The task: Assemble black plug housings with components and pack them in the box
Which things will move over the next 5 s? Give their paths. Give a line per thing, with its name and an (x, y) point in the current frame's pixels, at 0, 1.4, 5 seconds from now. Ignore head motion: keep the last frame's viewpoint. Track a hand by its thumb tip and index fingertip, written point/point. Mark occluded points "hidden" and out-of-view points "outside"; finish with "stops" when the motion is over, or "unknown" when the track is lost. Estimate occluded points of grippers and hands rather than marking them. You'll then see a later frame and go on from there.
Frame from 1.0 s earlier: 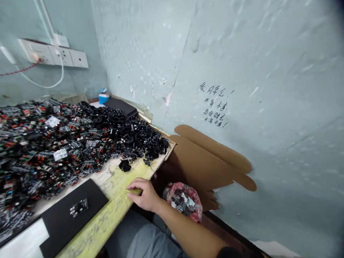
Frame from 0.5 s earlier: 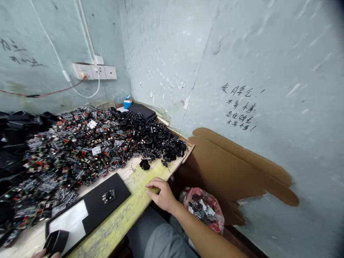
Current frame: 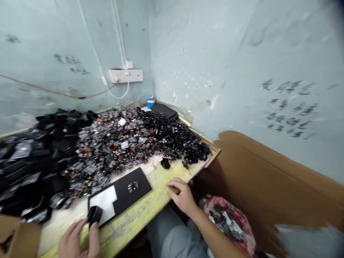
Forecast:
black plug housing: (95, 215) (88, 233) hidden
left hand: (96, 225)/(87, 219) (92, 238)/(83, 229) unknown
right hand: (167, 189)/(165, 188) (139, 201)/(135, 191) unknown

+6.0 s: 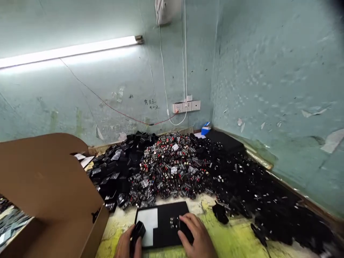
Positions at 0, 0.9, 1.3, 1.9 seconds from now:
right hand: (183, 228)/(179, 216) (220, 241)/(216, 233) outside outside

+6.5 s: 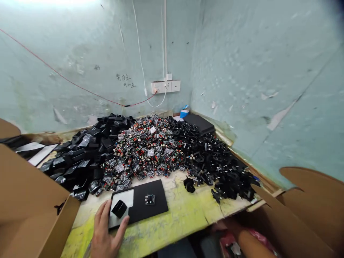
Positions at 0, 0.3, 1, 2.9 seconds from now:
red plastic bag of parts: hidden outside outside (260, 257)
left hand: (125, 214)/(112, 198) (126, 216)/(111, 198) (130, 211)/(115, 193) (137, 212)/(124, 193)

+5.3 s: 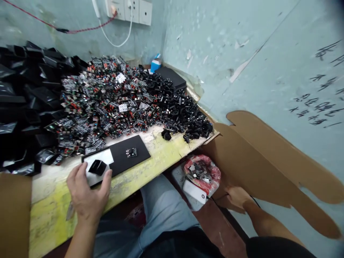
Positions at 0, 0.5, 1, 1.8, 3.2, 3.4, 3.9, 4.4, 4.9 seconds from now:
black plug housing: (97, 168) (97, 168) (97, 168) (97, 168) (95, 175) (96, 175) (97, 180) (101, 181) (110, 185)
small circuit board: (131, 153) (131, 153) (131, 153) (131, 153) (131, 153) (131, 153) (124, 159) (111, 176) (113, 181)
white power bank: (195, 191) (195, 191) (195, 191) (189, 185) hidden hidden hidden hidden hidden
left hand: (112, 170)/(91, 159) (115, 170)/(93, 157) (120, 168)/(92, 156) (120, 167)/(94, 154) (101, 175)/(92, 168) (97, 177)/(93, 170) (103, 179)/(100, 172) (106, 184)/(101, 170) (117, 190)/(109, 175)

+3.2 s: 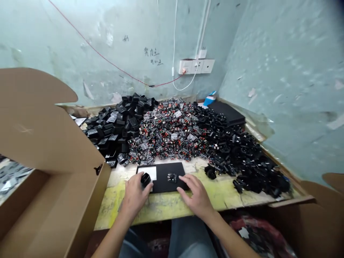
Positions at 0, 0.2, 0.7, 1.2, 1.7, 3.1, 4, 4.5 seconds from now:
black plug housing: (146, 179) (146, 180) (148, 185) (150, 187) (155, 194) (154, 176) (158, 173) (160, 175)
small circuit board: (172, 178) (172, 178) (168, 177) (158, 187) (160, 193) (157, 174) (160, 173) (161, 175)
left hand: (149, 182)/(146, 173) (147, 182)/(146, 176) (152, 186)/(151, 180) (153, 191)/(153, 178) (159, 202)/(158, 186) (162, 182)/(160, 169) (165, 179)/(163, 167) (165, 191)/(164, 167)
right hand: (181, 187)/(179, 177) (173, 186)/(174, 173) (170, 181)/(167, 175) (159, 194)/(158, 181) (161, 204)/(161, 183) (160, 179)/(155, 166) (164, 175)/(159, 167) (164, 180)/(158, 168)

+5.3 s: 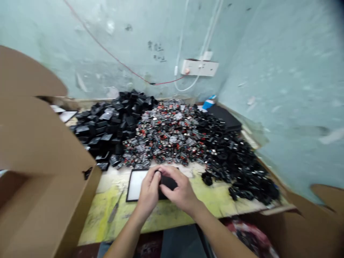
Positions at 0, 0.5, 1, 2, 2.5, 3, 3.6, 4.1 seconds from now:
black plug housing: (158, 174) (153, 171) (156, 180) (152, 185) (154, 183) (151, 185) (156, 182) (157, 186)
black plug cap with prongs: (207, 178) (204, 178) (201, 179) (160, 180) (158, 181) (157, 183) (162, 181) (160, 185)
left hand: (159, 172)/(162, 168) (158, 169)/(160, 165) (150, 172)/(158, 172) (148, 178)/(155, 177) (152, 177)/(157, 176) (161, 183)/(158, 178) (164, 183)/(160, 174) (163, 191)/(163, 180)
right hand: (163, 185)/(159, 168) (191, 173)/(190, 165) (194, 182)/(198, 179) (160, 187)/(159, 174) (159, 187)/(155, 174) (161, 187)/(155, 177) (162, 183)/(160, 172) (160, 186)/(155, 177)

